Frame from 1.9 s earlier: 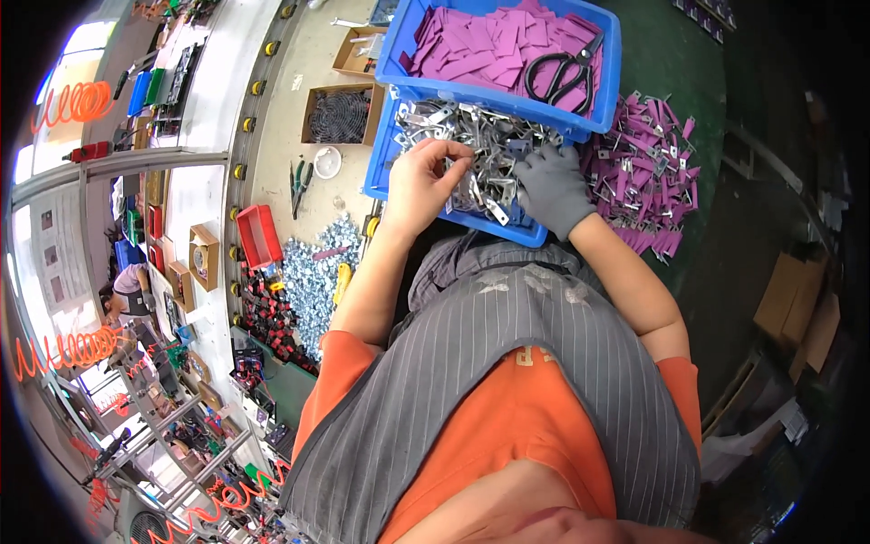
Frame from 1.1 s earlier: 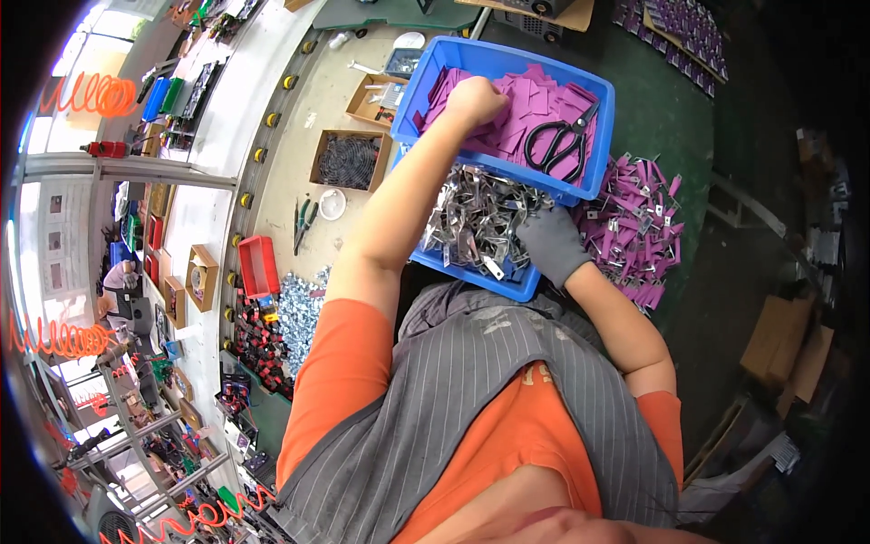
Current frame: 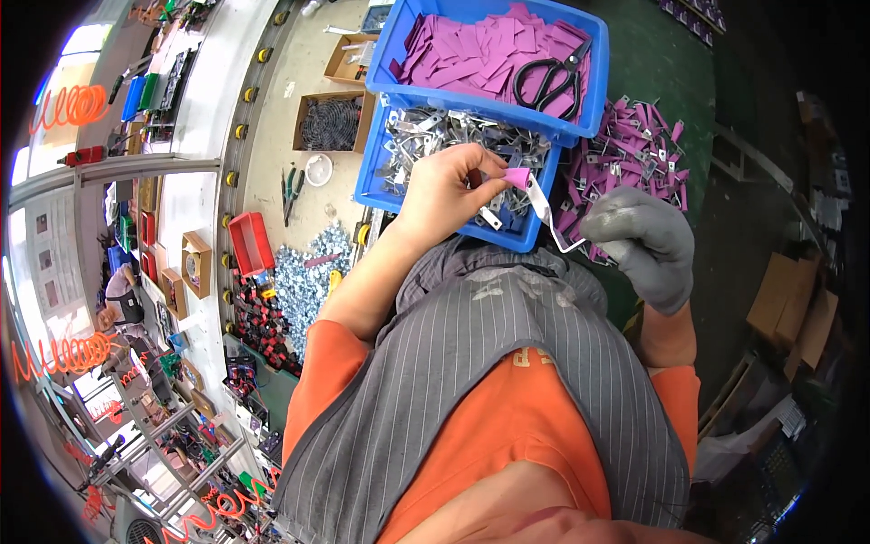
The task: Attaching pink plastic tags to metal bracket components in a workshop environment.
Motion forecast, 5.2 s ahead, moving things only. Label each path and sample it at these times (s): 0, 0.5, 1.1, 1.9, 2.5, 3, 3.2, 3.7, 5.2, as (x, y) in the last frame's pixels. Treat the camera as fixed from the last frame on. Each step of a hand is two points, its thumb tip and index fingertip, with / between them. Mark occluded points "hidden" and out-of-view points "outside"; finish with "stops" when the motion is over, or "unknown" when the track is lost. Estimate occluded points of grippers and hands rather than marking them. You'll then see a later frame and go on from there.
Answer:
pink plastic sleeve: (514, 177) (528, 221) hidden hidden hidden hidden hidden hidden hidden
pink plastic sleeve: hidden hidden hidden hidden hidden (473, 47) (462, 69) (483, 152) (534, 230)
bent metal bracket: hidden hidden hidden hidden (491, 219) (484, 226) (484, 225) (529, 177) (548, 226)
left hand: (504, 186)/(497, 176) (524, 244)/(540, 219) (480, 167)/(477, 141) (464, 110)/(463, 103) (502, 88)/(491, 81) (477, 58)/(482, 66) (464, 80)/(466, 85) (480, 157)/(472, 159) (538, 240)/(555, 204)
right hand: (608, 236)/(601, 230) (571, 217)/(557, 201) (678, 213)/(683, 201) (515, 192)/(519, 181) (496, 233)/(483, 202) (510, 256)/(486, 251) (511, 256)/(486, 252) (571, 211)/(548, 200) (561, 230)/(552, 218)

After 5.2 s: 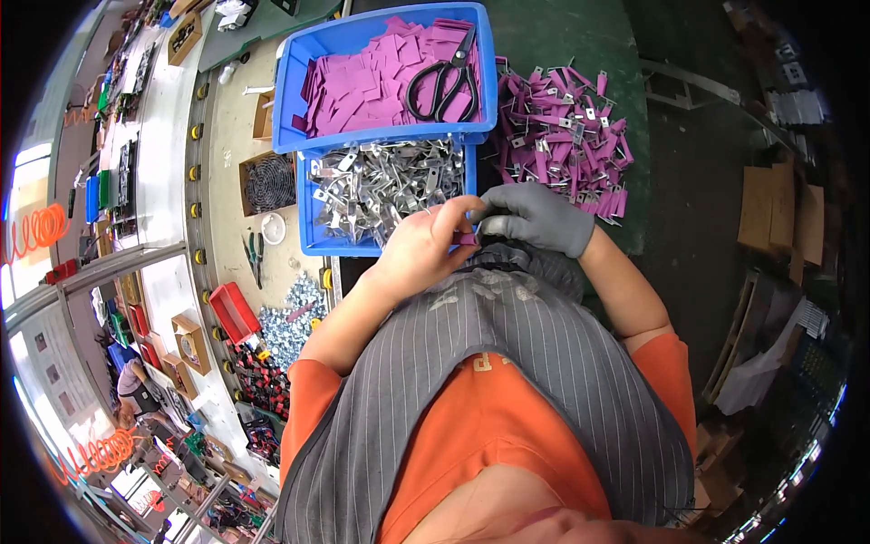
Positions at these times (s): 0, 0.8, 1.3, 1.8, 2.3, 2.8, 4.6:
left hand: (473, 246)/(475, 207) (390, 211)/(382, 197) (363, 140)/(362, 134) (378, 86)/(368, 75) (361, 89)/(359, 86) (364, 104)/(367, 87) (377, 109)/(385, 100)
right hand: (490, 230)/(481, 220) (478, 201)/(470, 184) (451, 206)/(436, 195) (461, 209)/(449, 204) (461, 210)/(450, 205) (462, 208)/(449, 203) (625, 156)/(629, 146)

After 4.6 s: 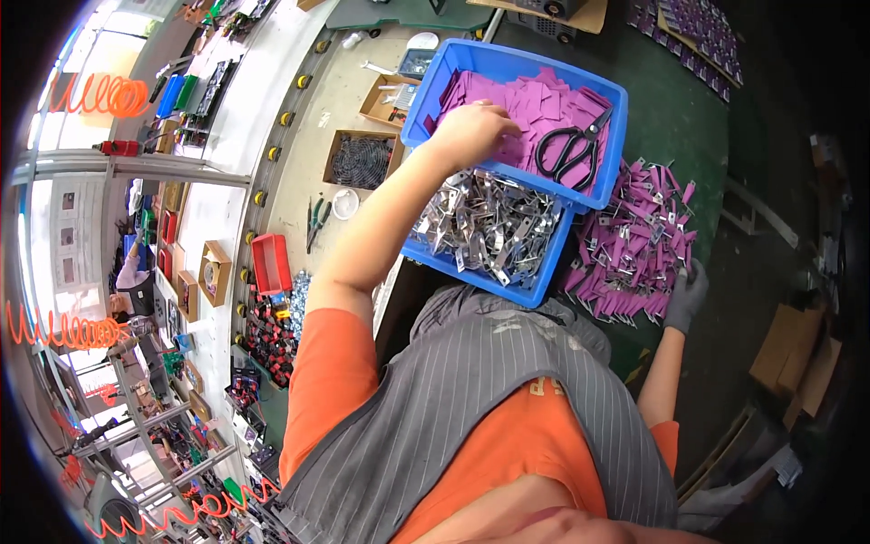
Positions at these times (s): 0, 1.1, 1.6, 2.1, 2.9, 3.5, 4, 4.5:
pink plastic sleeve: hidden hidden hidden (487, 208) (533, 253) hidden hidden hidden
bent metal bracket: hidden hidden hidden (528, 240) (536, 265) hidden hidden hidden
left hand: (507, 140)/(516, 135) (497, 104)/(496, 97) (525, 97)/(514, 85) (495, 224)/(493, 208) (513, 283)/(523, 256) outside unknown
right hand: (686, 266)/(693, 258) (508, 264)/(511, 243) (505, 264)/(505, 252) (560, 240)/(547, 230) (569, 275)/(563, 260) (657, 257)/(666, 243) (523, 244)/(518, 235) (527, 257)/(530, 248)

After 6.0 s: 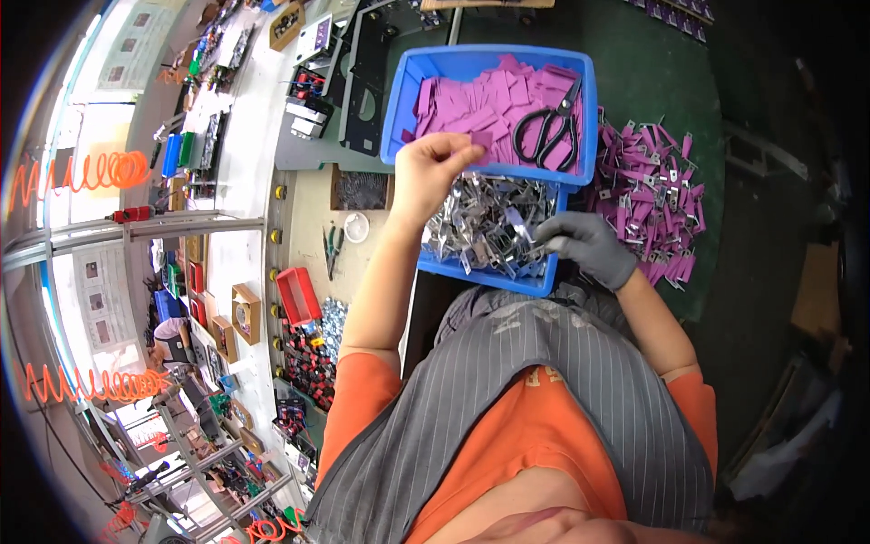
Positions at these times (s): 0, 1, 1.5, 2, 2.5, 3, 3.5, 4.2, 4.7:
pink plastic sleeve: (480, 146) (526, 268) hidden hidden hidden hidden hidden hidden hidden
bent metal bracket: (523, 231) (542, 261) hidden hidden hidden hidden hidden hidden hidden
pink plastic sleeve: hidden hidden hidden hidden hidden hidden hidden (513, 210) (524, 231)
bent metal bracket: hidden hidden hidden hidden hidden hidden (509, 243) (571, 225) (570, 237)
left hand: (482, 150)/(477, 146) (528, 277)/(534, 263) (483, 247)/(481, 230) (476, 203)/(475, 196) (483, 102)/(452, 105) (482, 97)/(487, 96) (504, 129)/(496, 117) (516, 230)/(512, 205) (527, 249)/(525, 220)
right hand: (558, 247)/(543, 239) (552, 269)/(546, 254) (680, 209)/(685, 194) (514, 228)/(508, 216) (511, 250)/(511, 235) (512, 252)/(512, 236) (510, 250)/(509, 237) (612, 225)/(600, 199) (617, 232)/(602, 203)

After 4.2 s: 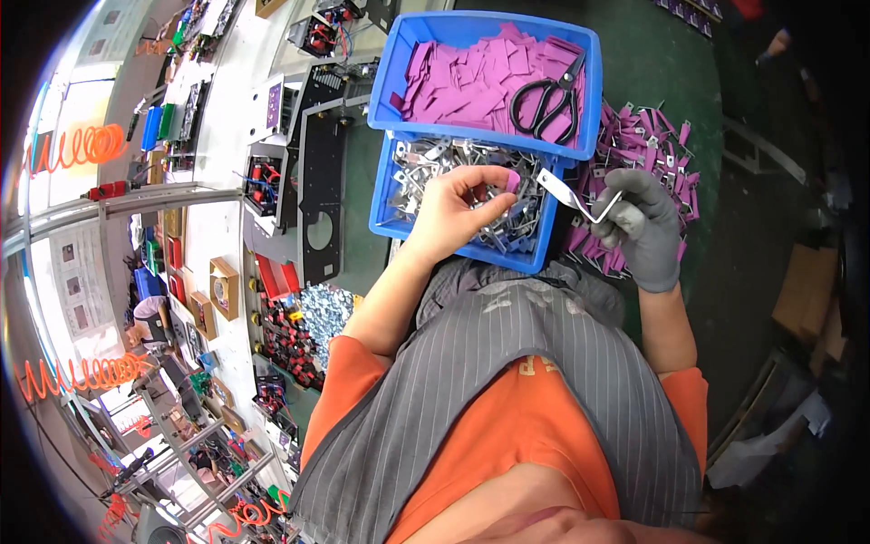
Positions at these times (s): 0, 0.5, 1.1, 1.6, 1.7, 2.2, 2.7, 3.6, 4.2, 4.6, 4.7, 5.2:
pink plastic sleeve: (511, 181) (522, 203) (530, 237) hidden hidden hidden hidden hidden hidden hidden hidden hidden
bent metal bracket: (574, 200) (574, 212) (546, 237) hidden hidden hidden hidden hidden hidden hidden hidden hidden
pink plastic sleeve: hidden hidden hidden hidden hidden hidden (477, 83) (525, 230) hidden hidden hidden hidden
bent metal bracket: hidden hidden hidden hidden hidden hidden (494, 204) (549, 247) hidden hidden hidden hidden
long pink plastic sleeve: hidden hidden hidden hidden hidden hidden hidden hidden hidden (469, 85) (473, 79) (518, 96)
left hand: (513, 202)/(510, 176) (524, 222)/(524, 192) (532, 245)/(537, 223) (459, 198)/(459, 188) (456, 188)/(456, 179) (474, 103)/(470, 95) (489, 95)/(475, 84) (518, 239)/(527, 217) (453, 100)/(449, 92) (457, 90)/(451, 89) (455, 86)/(454, 88) (499, 88)/(500, 78)
right hand: (616, 203)/(606, 176) (623, 211)/(610, 179) (572, 231)/(565, 218) (629, 205)/(629, 187) (572, 212)/(568, 194) (517, 229)/(517, 213) (526, 231)/(512, 218) (583, 241)/(565, 228) (684, 213)/(689, 202) (555, 212)/(551, 192) (527, 209)/(518, 189) (525, 214)/(512, 196)

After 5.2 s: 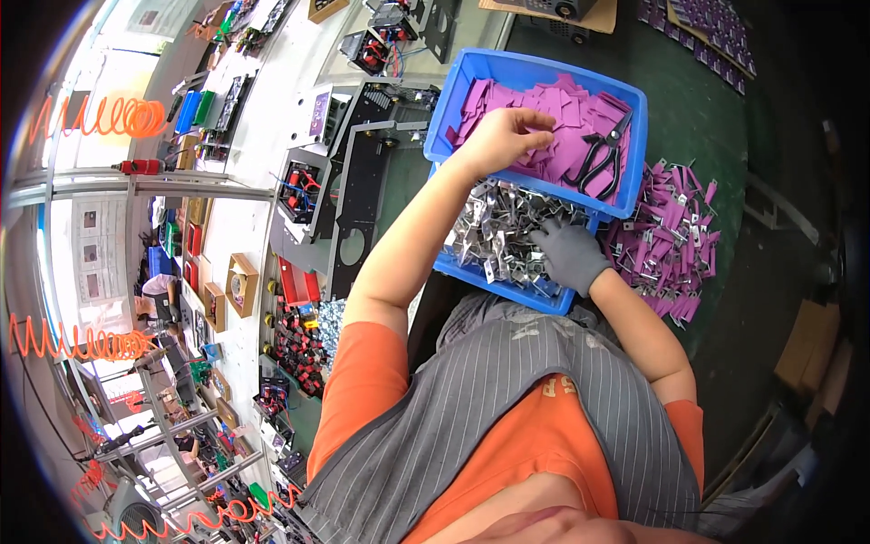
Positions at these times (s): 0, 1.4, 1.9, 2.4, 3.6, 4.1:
long pink plastic sleeve: (564, 147) (573, 165) stops
pink plastic sleeve: hidden (508, 114) (512, 178) (535, 238) (538, 293) hidden
bent metal bracket: hidden (546, 243) (548, 244) (554, 246) (560, 301) hidden
left hand: (545, 135)/(547, 125) (514, 127)/(500, 116) (514, 189)/(519, 179) (523, 244)/(532, 230) (540, 303)/(548, 287) (580, 338)/(604, 319)
right hand: (553, 258)/(543, 239) (559, 243)/(550, 230) (560, 244)/(551, 224) (568, 253)/(555, 194) (586, 302)/(577, 272) (662, 259)/(661, 253)

